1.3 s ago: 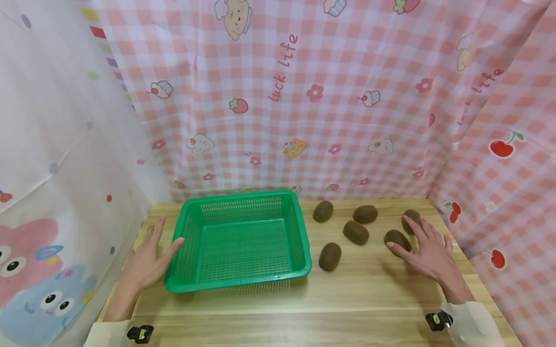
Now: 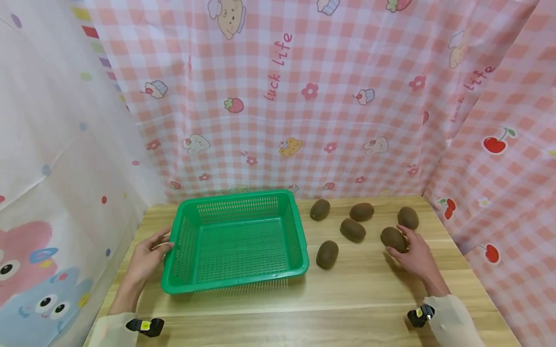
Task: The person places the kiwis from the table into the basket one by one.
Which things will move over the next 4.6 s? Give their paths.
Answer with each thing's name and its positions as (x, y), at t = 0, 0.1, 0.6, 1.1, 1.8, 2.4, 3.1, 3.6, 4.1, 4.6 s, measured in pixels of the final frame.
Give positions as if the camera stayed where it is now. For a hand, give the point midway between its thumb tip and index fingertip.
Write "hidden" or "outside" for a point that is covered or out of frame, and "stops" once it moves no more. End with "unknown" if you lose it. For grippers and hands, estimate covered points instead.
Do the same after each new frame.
brown kiwi: (394, 239) (393, 239) (392, 239) (393, 241) (383, 234) (370, 226) (353, 222) (345, 220) (334, 217) (322, 213)
right hand: (385, 234) (385, 233) (385, 233) (385, 235) (375, 230) (362, 223) (347, 219) (339, 216) (329, 214) (316, 211)

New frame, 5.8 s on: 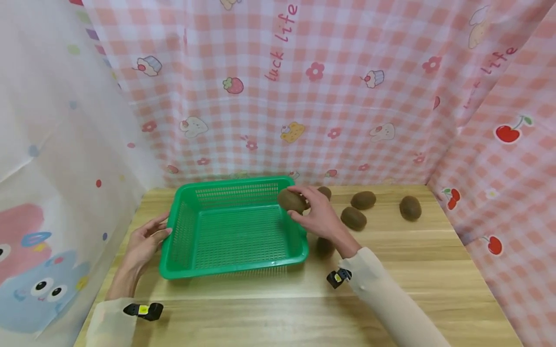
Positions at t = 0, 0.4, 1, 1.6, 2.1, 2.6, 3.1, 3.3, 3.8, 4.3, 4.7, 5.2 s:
brown kiwi: (292, 200) (283, 202) (276, 206) (280, 249) stops
right hand: (288, 199) (278, 199) (270, 204) (268, 206) (269, 207) (276, 207) (289, 204) (294, 204) (307, 209) (316, 218) (318, 225) (319, 231)

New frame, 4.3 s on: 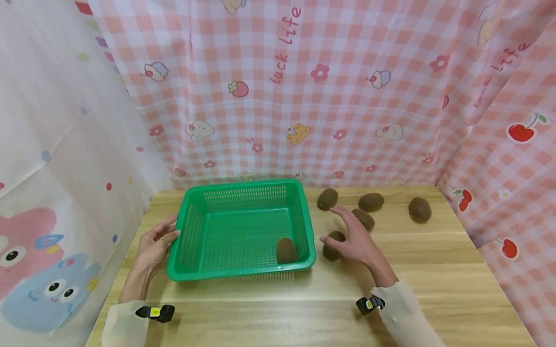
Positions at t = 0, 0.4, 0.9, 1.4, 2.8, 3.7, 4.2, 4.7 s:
brown kiwi: (334, 246) (334, 246) (334, 246) (334, 245) (334, 235) (323, 219) (320, 213) (310, 209)
right hand: (323, 220) (324, 227) (326, 233) (327, 239) (327, 228) (316, 214) (312, 209) (303, 204)

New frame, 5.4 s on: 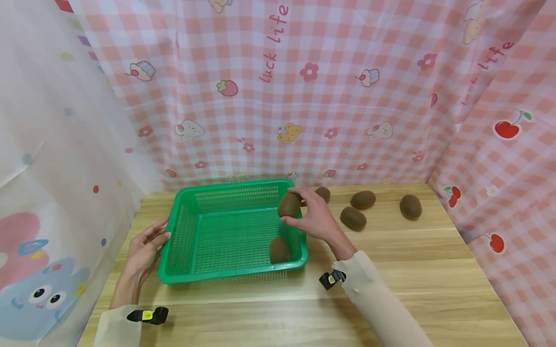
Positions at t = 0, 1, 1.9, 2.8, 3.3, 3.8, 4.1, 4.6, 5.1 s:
brown kiwi: (289, 206) (273, 203) (266, 204) (251, 211) stops
right hand: (283, 202) (267, 200) (260, 201) (266, 200) (277, 197) (288, 194) (296, 193) (307, 193) (317, 190)

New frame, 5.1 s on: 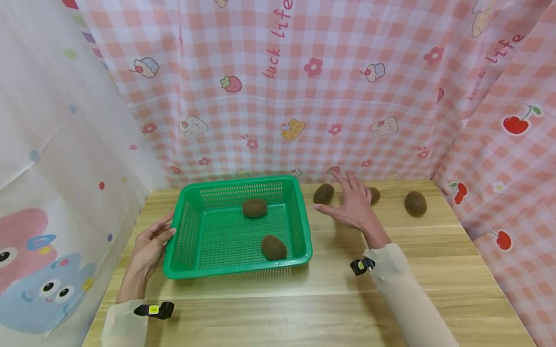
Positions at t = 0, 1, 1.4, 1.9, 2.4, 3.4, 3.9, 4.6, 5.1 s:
brown kiwi: (359, 215) (359, 215) (359, 215) (358, 213) (357, 214) (355, 213) (347, 208) (332, 201) (321, 196)
right hand: (321, 187) (349, 191) (353, 196) (351, 204) (352, 209) (350, 209) (342, 205) (327, 199) (316, 194)

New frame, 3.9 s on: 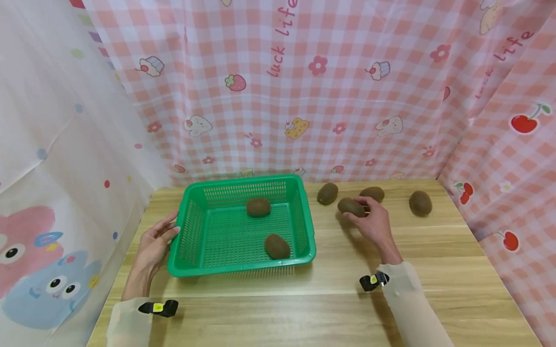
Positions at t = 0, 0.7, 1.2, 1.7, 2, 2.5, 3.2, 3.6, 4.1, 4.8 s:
brown kiwi: (351, 207) (336, 200) (325, 195) (312, 193) (304, 193) (292, 193) (284, 197) (280, 200) (288, 232) (288, 232)
right hand: (346, 204) (331, 198) (320, 193) (307, 190) (300, 191) (288, 191) (279, 194) (277, 195) (278, 194) (286, 191)

